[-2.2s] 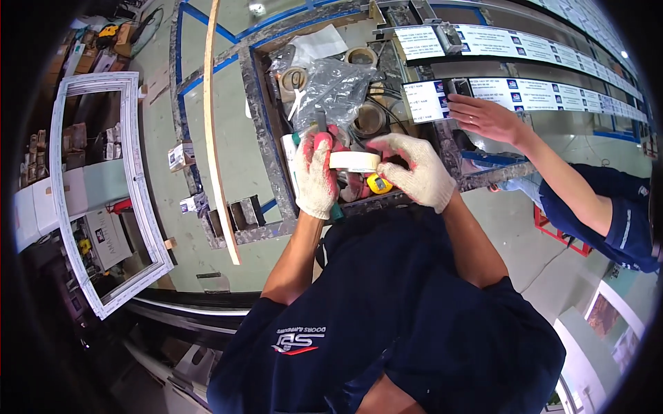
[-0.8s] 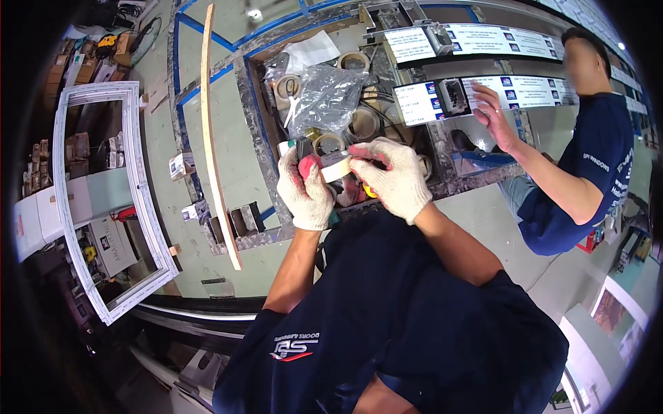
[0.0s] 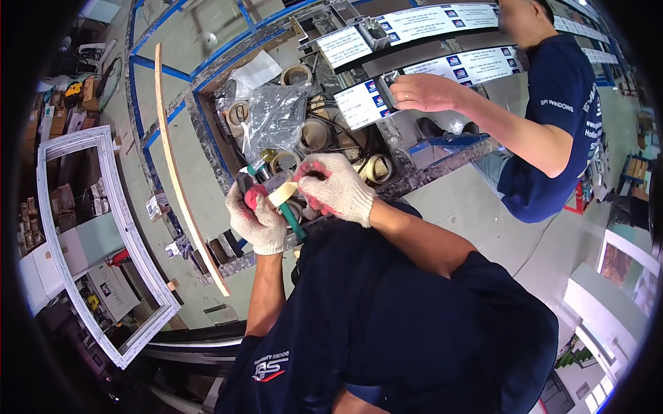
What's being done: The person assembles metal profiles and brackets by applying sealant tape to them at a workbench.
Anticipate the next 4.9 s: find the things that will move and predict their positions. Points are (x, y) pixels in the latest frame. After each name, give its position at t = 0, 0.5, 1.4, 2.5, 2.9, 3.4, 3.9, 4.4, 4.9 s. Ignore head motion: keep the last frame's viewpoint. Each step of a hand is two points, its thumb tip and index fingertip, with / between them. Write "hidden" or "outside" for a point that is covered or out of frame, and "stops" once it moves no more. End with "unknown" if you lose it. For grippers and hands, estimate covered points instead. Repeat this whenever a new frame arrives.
cream masking tape roll: (283, 193) (286, 187) (292, 188) (316, 230) (375, 261) (385, 268) (389, 252) hidden hidden
flat grey metal blade: (246, 183) (250, 176) (275, 189) (286, 222) (342, 243) (371, 253) (381, 242) (380, 232) (387, 237)
left hand: (256, 190)/(239, 180) (260, 183)/(245, 175) (280, 200)/(267, 190) (284, 234)/(286, 220) (339, 261)/(340, 245) (363, 270)/(361, 254) (373, 259)/(371, 244) (368, 240)/(366, 224) (386, 247)/(384, 228)
right hand: (298, 185)/(300, 182) (302, 174)/(303, 175) (290, 191)/(287, 195) (320, 238)/(317, 235) (384, 274)/(372, 269) (386, 276)/(384, 272) (390, 255)/(395, 263) (393, 254)/(389, 246) (400, 245)/(401, 248)

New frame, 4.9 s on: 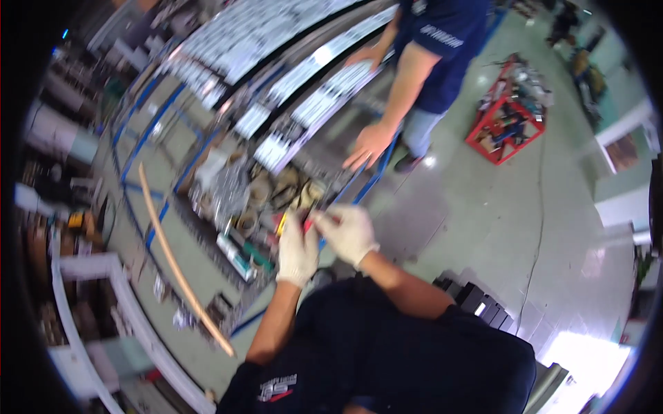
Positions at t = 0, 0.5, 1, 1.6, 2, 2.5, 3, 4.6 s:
flat grey metal blade: (309, 217) (309, 212) (307, 213) (328, 243) (323, 243) (308, 236) (294, 228) (322, 246)
left hand: (310, 225)/(304, 212) (302, 221)/(306, 219) (298, 223)/(301, 221) (317, 250)/(309, 245) (317, 252)/(311, 243) (296, 236)/(281, 227) (291, 231)/(280, 217) (308, 255)/(309, 252)
right hand: (315, 214)/(328, 224) (310, 220)/(320, 229) (315, 228)/(312, 238) (301, 193)/(301, 209) (281, 206)/(293, 212) (295, 203)/(297, 215) (303, 225)/(306, 239) (316, 218)/(304, 214)

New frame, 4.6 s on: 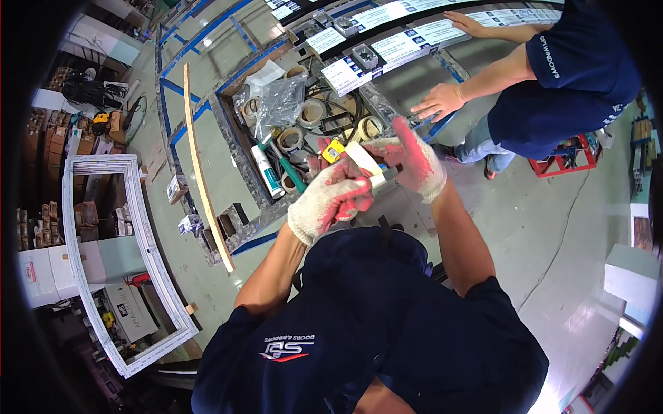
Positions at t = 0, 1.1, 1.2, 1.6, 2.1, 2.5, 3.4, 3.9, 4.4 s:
cream masking tape roll: (363, 158) (362, 152) (364, 150) (349, 173) (297, 137) (279, 131) stops
flat grey metal blade: (381, 178) (358, 154) (358, 154) (342, 195) (273, 172) (272, 159) (268, 133) (264, 146) (263, 145)
left hand: (364, 183)/(364, 181) (348, 157)/(357, 154) (348, 154)/(357, 156) (348, 192)/(340, 178) (259, 171)/(275, 170) (259, 142)/(265, 138) (263, 144)/(273, 146) (263, 151)/(271, 160) (258, 146)/(274, 153)
right hand: (381, 149)/(367, 141) (370, 156)/(371, 164) (368, 158)/(369, 166) (345, 162)/(342, 174) (288, 151)/(299, 143) (261, 129)/(269, 137) (263, 137)/(265, 136) (251, 149)/(264, 143) (263, 137)/(269, 130)

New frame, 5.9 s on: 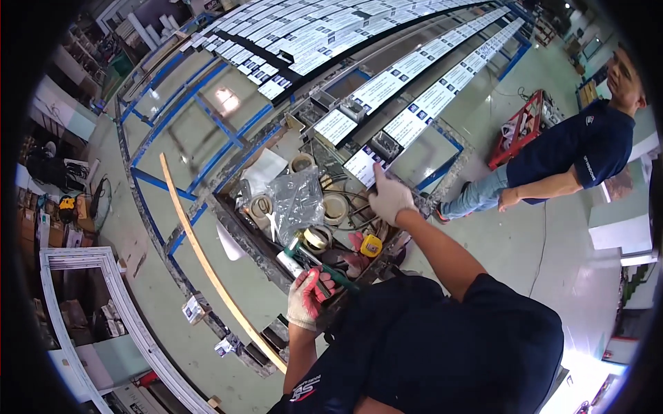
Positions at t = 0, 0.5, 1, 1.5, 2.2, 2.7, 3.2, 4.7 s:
flat grey metal blade: (319, 285) (315, 288) (317, 284) (328, 274) (340, 288) (326, 270) (320, 245) (334, 268)
left hand: (314, 273)/(320, 269) (308, 276)/(313, 274) (309, 276)/(315, 271) (322, 271)/(326, 264) (332, 281)/(337, 274) (315, 268)/(314, 261) (311, 237)/(313, 226) (323, 272)/(325, 261)
right hand: (373, 195)/(380, 166) (381, 183)/(384, 153) (363, 198)/(370, 179) (337, 301)/(319, 254) (348, 312)/(330, 271) (329, 279)/(329, 279) (332, 251)/(322, 245) (342, 273)/(340, 262)

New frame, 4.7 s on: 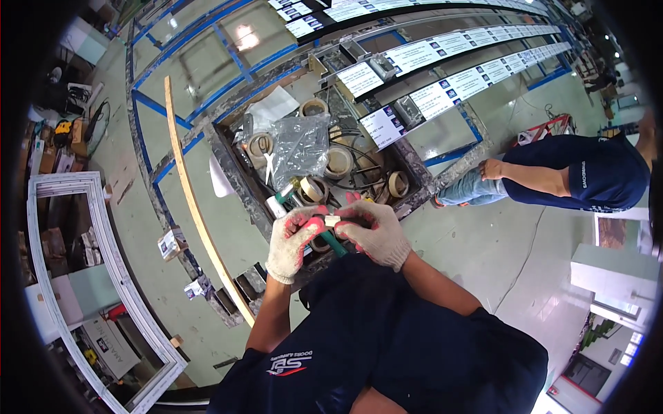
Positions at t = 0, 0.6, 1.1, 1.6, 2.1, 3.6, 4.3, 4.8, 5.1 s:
flat grey metal blade: (331, 220) (341, 224) (340, 211) (332, 221) (330, 222) (377, 166) (301, 214) (292, 221) (292, 220)
small black plastic piece: hidden hidden hidden hidden hidden (356, 200) (303, 206) hidden hidden
left hand: (318, 223)/(322, 211) (314, 223)/(330, 217) (318, 216)/(330, 208) (313, 221)/(323, 212) (317, 219)/(327, 211) (361, 202)/(361, 194) (312, 217)/(319, 216) (305, 221)/(311, 224) (299, 223)/(309, 229)
right hand: (340, 228)/(339, 215) (355, 215)/(347, 215) (353, 206)/(346, 204) (346, 222)/(342, 219) (338, 222)/(330, 235) (391, 176)/(379, 174) (337, 215)/(312, 198) (330, 221)/(303, 203) (326, 216)/(299, 202)

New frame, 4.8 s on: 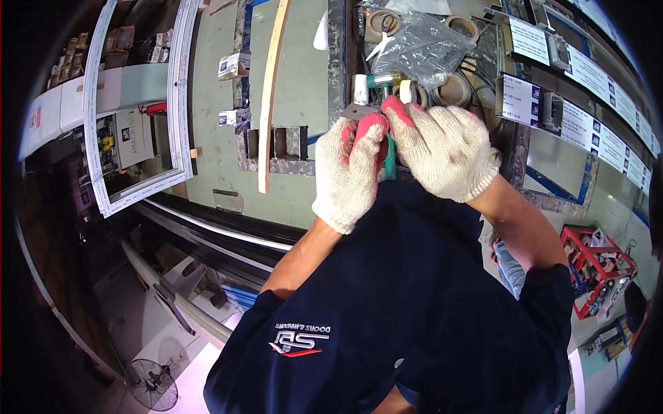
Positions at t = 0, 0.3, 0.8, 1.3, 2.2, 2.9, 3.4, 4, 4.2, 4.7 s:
flat grey metal blade: (363, 112) (364, 110) (381, 109) (371, 104) (372, 100) (366, 116) (409, 78) (377, 115) (369, 116) (370, 114)
small black plastic piece: hidden hidden hidden hidden (383, 120) (377, 108) (388, 121) (386, 106) (378, 110) hidden
left hand: (378, 122)/(382, 130) (370, 119)/(376, 132) (390, 135)/(390, 109) (385, 129)/(385, 120) (390, 132)/(385, 116) (390, 129)/(389, 124) (396, 139)/(395, 117) (388, 129)/(400, 124) (384, 132)/(394, 129) (384, 137)/(389, 131)
right hand: (405, 142)/(390, 101) (405, 135)/(386, 98) (417, 127)/(408, 93) (404, 141)/(395, 97) (406, 138)/(396, 96) (407, 150)/(397, 109) (436, 112)/(428, 75) (421, 140)/(404, 106) (415, 146)/(398, 110) (415, 145)/(398, 110)

